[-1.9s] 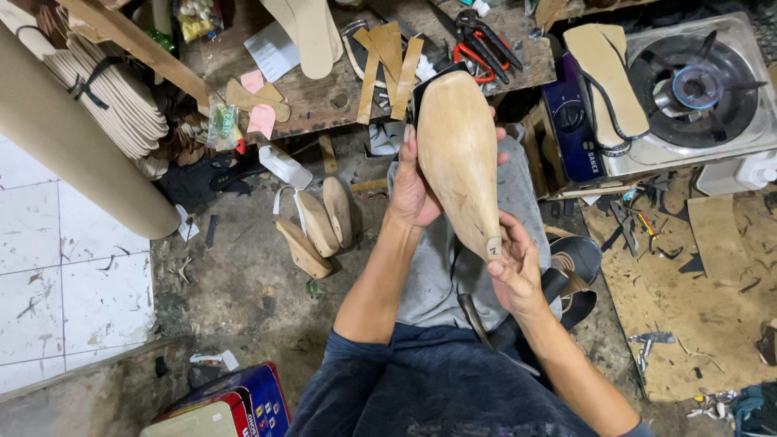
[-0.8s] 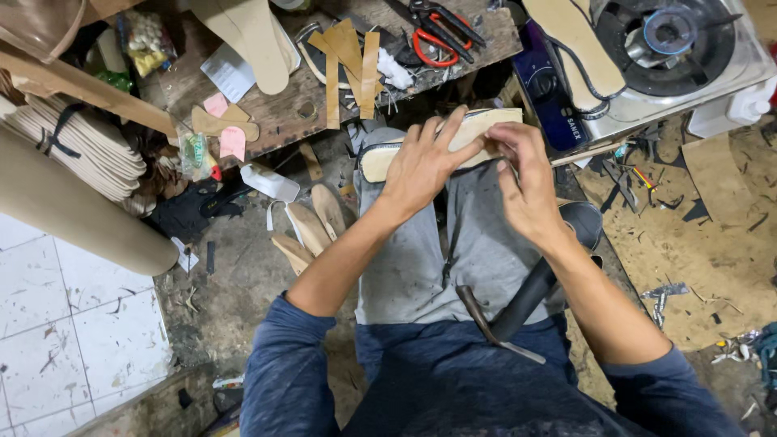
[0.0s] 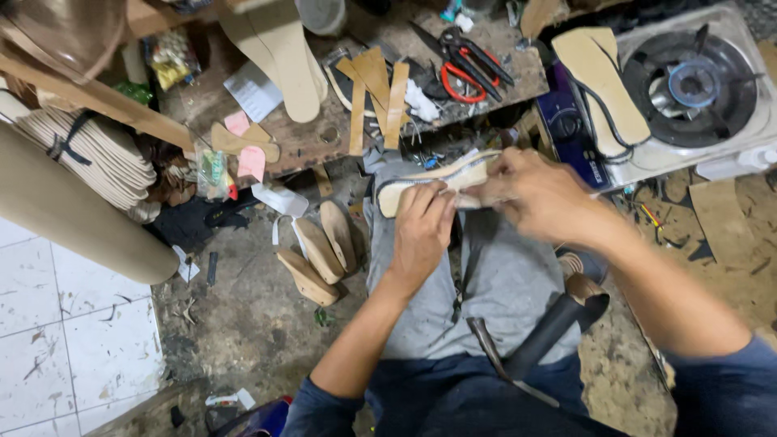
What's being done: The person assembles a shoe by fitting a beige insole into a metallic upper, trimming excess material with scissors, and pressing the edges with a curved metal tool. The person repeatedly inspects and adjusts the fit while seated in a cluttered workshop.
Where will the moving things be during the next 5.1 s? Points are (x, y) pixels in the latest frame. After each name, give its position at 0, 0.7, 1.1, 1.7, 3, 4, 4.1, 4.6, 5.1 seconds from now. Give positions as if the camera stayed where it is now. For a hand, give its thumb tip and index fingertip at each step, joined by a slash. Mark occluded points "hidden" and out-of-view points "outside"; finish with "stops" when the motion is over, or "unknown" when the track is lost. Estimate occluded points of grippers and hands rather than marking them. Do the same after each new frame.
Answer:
wooden shoe last with insole: (447, 178) (468, 175) (474, 177) (470, 178) (500, 177) (496, 168) (498, 166) (492, 172) (457, 128)
curved metal hammer with black handle: (537, 345) (537, 345) (537, 345) (537, 345) (562, 248) (528, 219) (541, 224) (549, 338) (539, 350)
left hand: (451, 200)/(451, 193) (456, 199)/(456, 190) (461, 201)/(463, 192) (463, 198)/(466, 185) (487, 191)/(487, 183) (491, 194)/(476, 146) (494, 194)/(476, 144) (465, 195)/(480, 164) (445, 152)/(464, 127)
right hand: (507, 208)/(478, 187) (489, 31)/(493, 26) (482, 26)/(492, 20) (484, 180)/(494, 171) (542, 268)/(552, 235) (509, 239)/(516, 229) (520, 235)/(536, 213) (556, 333)/(553, 318) (554, 248)/(540, 241)

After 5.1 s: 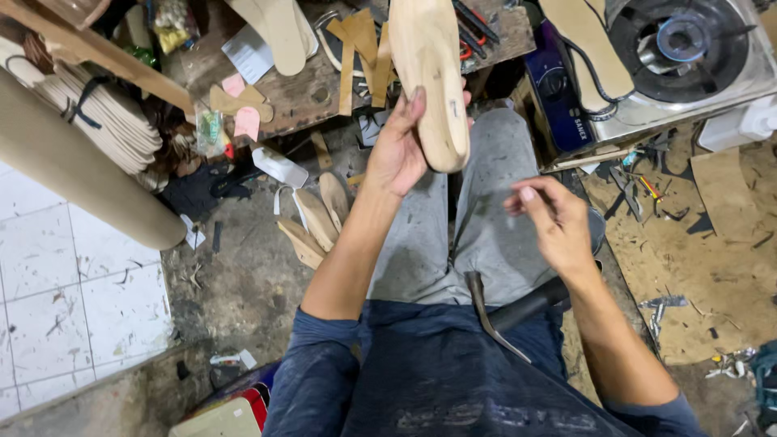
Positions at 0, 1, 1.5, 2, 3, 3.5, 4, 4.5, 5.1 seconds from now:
wooden shoe last with insole: (431, 73) (423, 142) (411, 223) (404, 226) (400, 204) (419, 233) (421, 237) (400, 253) (402, 258)
red-handled scissors: (469, 39) (469, 39) (469, 39) (469, 39) (462, 149) (476, 204) (487, 209) (517, 209) (521, 208)
black metal pincers: (474, 24) (474, 24) (454, 15) (511, 19) stops
left hand: (418, 96)/(440, 74) (411, 116)/(400, 104) (391, 175)/(397, 172) (385, 181)/(388, 179) (381, 156)/(384, 144) (413, 186)/(416, 164) (429, 205)/(432, 181) (437, 233)/(435, 206) (440, 236)/(441, 208)
right hand: (525, 192)/(515, 188) (457, 242)/(455, 181) (456, 39)/(463, 28) (503, 39)/(517, 28) (448, 174)/(460, 164) (465, 208)/(480, 190) (474, 219)/(494, 196) (513, 226)/(529, 200) (545, 220)/(533, 197)

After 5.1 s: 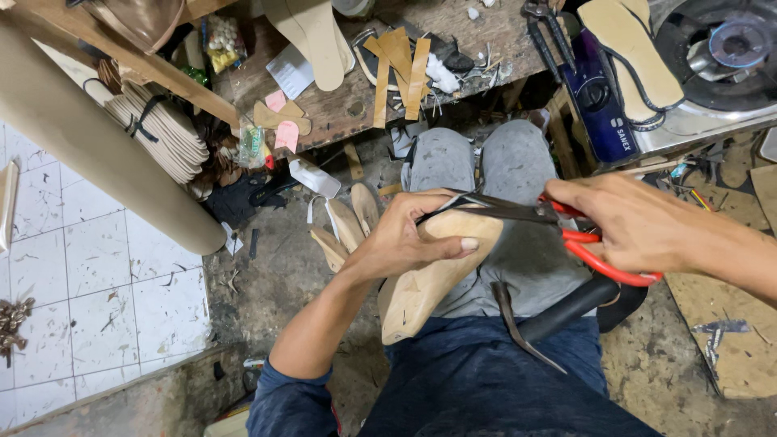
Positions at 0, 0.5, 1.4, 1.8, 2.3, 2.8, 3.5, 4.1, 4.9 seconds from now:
wooden shoe last with insole: (435, 269) (448, 236) (491, 195) (360, 143) (355, 123) (359, 118) (331, 151) (418, 165) (496, 160)
red-handled scissors: (559, 221) (552, 213) (602, 149) (497, 217) (510, 212) (502, 206) (473, 35) (477, 31) (477, 31)
left hand: (473, 248)/(475, 220) (452, 204)/(449, 174) (513, 270)/(498, 224) (448, 181)/(411, 156) (443, 187)/(412, 155) (440, 191)/(415, 158) (382, 179)/(368, 164) (475, 180)/(461, 165) (407, 170)/(406, 163)
right hand: (585, 234)/(571, 210) (534, 267)/(523, 221) (548, 194)/(562, 165) (483, 230)/(473, 191) (493, 219)/(522, 218) (492, 212)/(513, 211) (470, 46)/(483, 32) (493, 181)/(492, 181) (613, 178)/(614, 185)

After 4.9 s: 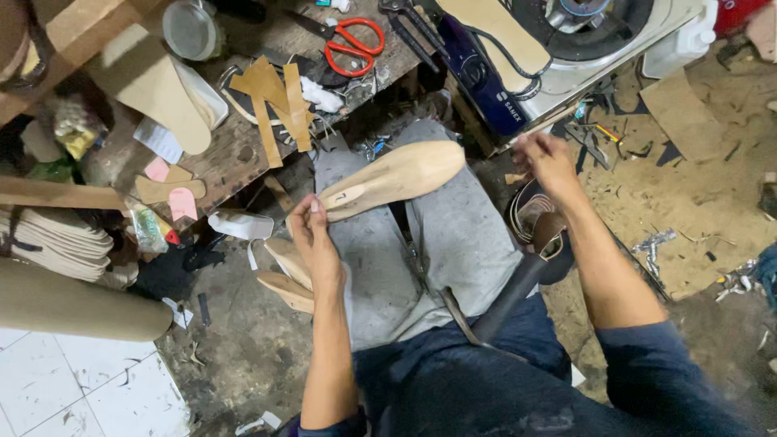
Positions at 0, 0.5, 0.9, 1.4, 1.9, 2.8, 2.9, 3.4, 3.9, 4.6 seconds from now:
metallic bronze shoe upper: (549, 233) (543, 225) (616, 226) (549, 156) (489, 154) (611, 8) outside (586, 18) (438, 135) (359, 170)
left hand: (315, 207)/(314, 197) (316, 214)/(313, 199) (313, 225)/(291, 213) (434, 199)/(430, 174) (396, 223)/(384, 206) (564, 38)/(550, 29) (551, 31)/(539, 23) (525, 28)/(509, 20) (338, 176)/(319, 140) (285, 229)/(286, 222)
right hand: (517, 148)/(520, 152) (520, 214)/(559, 194) (594, 223)/(624, 212) (497, 223)/(474, 210) (591, 130)/(558, 124) (460, 203)/(452, 198) (461, 205)/(453, 199) (514, 177)/(503, 168) (534, 104)/(523, 86) (489, 111)/(493, 106)

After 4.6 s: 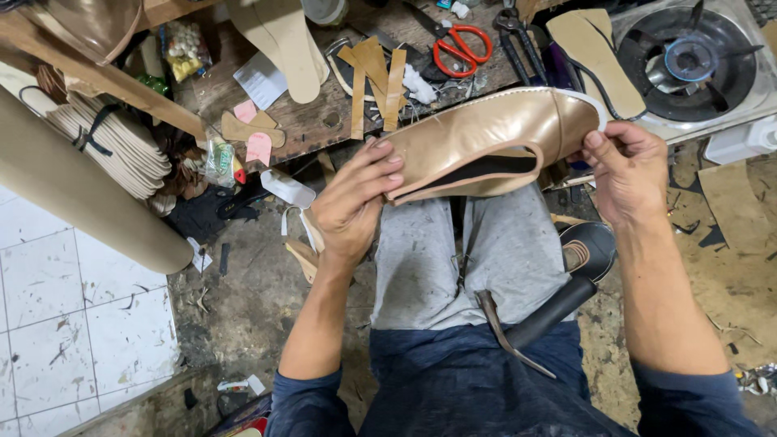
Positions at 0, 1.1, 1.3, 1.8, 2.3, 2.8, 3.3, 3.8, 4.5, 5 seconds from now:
wooden shoe last with insole: (471, 171) (471, 171) (471, 171) (471, 171) (460, 186) (472, 194) (482, 194) (488, 194) (482, 196) (467, 200)
metallic bronze shoe upper: (492, 143) (510, 135) (514, 131) (482, 174) (481, 180) (490, 183) (494, 180) (498, 181) (497, 186) (480, 195)
left hand: (386, 185)/(397, 176) (403, 184)/(399, 162) (402, 187)/(399, 164) (398, 204)/(392, 182) (389, 207)/(390, 186) (406, 220)/(401, 193) (419, 222)/(415, 195) (428, 227)/(422, 198) (422, 227)/(417, 199) (412, 235)/(403, 204)
right hand: (591, 135)/(596, 132) (601, 106)/(600, 106) (610, 102)/(607, 101) (552, 164)/(558, 168) (555, 176)/(563, 178) (578, 177)/(578, 178) (579, 174)/(583, 176) (574, 170)/(578, 170) (571, 173)/(579, 176) (558, 179)/(566, 183)

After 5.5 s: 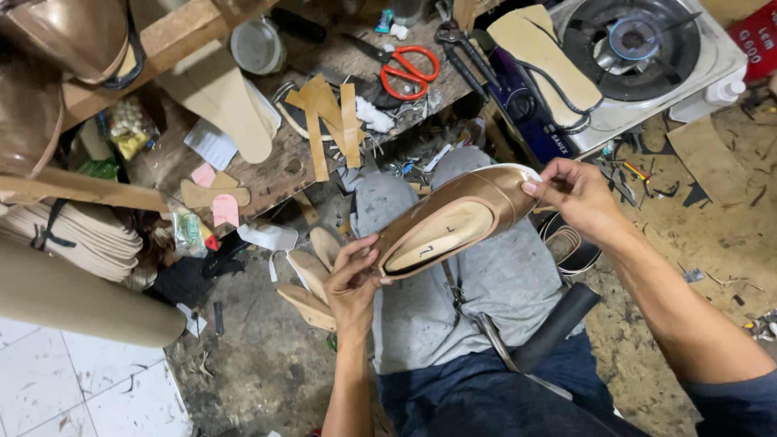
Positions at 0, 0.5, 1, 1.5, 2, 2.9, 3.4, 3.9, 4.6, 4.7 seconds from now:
wooden shoe last with insole: (442, 235) (440, 235) (437, 235) (425, 220) (407, 207) (447, 208) (456, 217) (453, 219) (426, 221) (427, 222)
metallic bronze shoe upper: (455, 222) (454, 222) (452, 223) (452, 207) (429, 225) (461, 200) (464, 204) (464, 207) (454, 206) (460, 214)
left hand: (389, 274)/(377, 249) (390, 273)/(377, 250) (386, 272)/(374, 251) (365, 260)/(353, 235) (508, 238)/(521, 205) (391, 246)/(381, 217) (400, 262)/(389, 233) (400, 264)/(386, 235) (376, 256)/(364, 223) (429, 271)/(403, 229)
right hand: (527, 187)/(536, 190) (526, 186)/(536, 189) (529, 187)/(535, 188) (531, 187)/(531, 188) (536, 211)/(524, 212) (542, 172)/(544, 174) (540, 174)/(546, 175) (541, 176)/(544, 179) (532, 186)/(532, 186) (530, 196)/(532, 196)

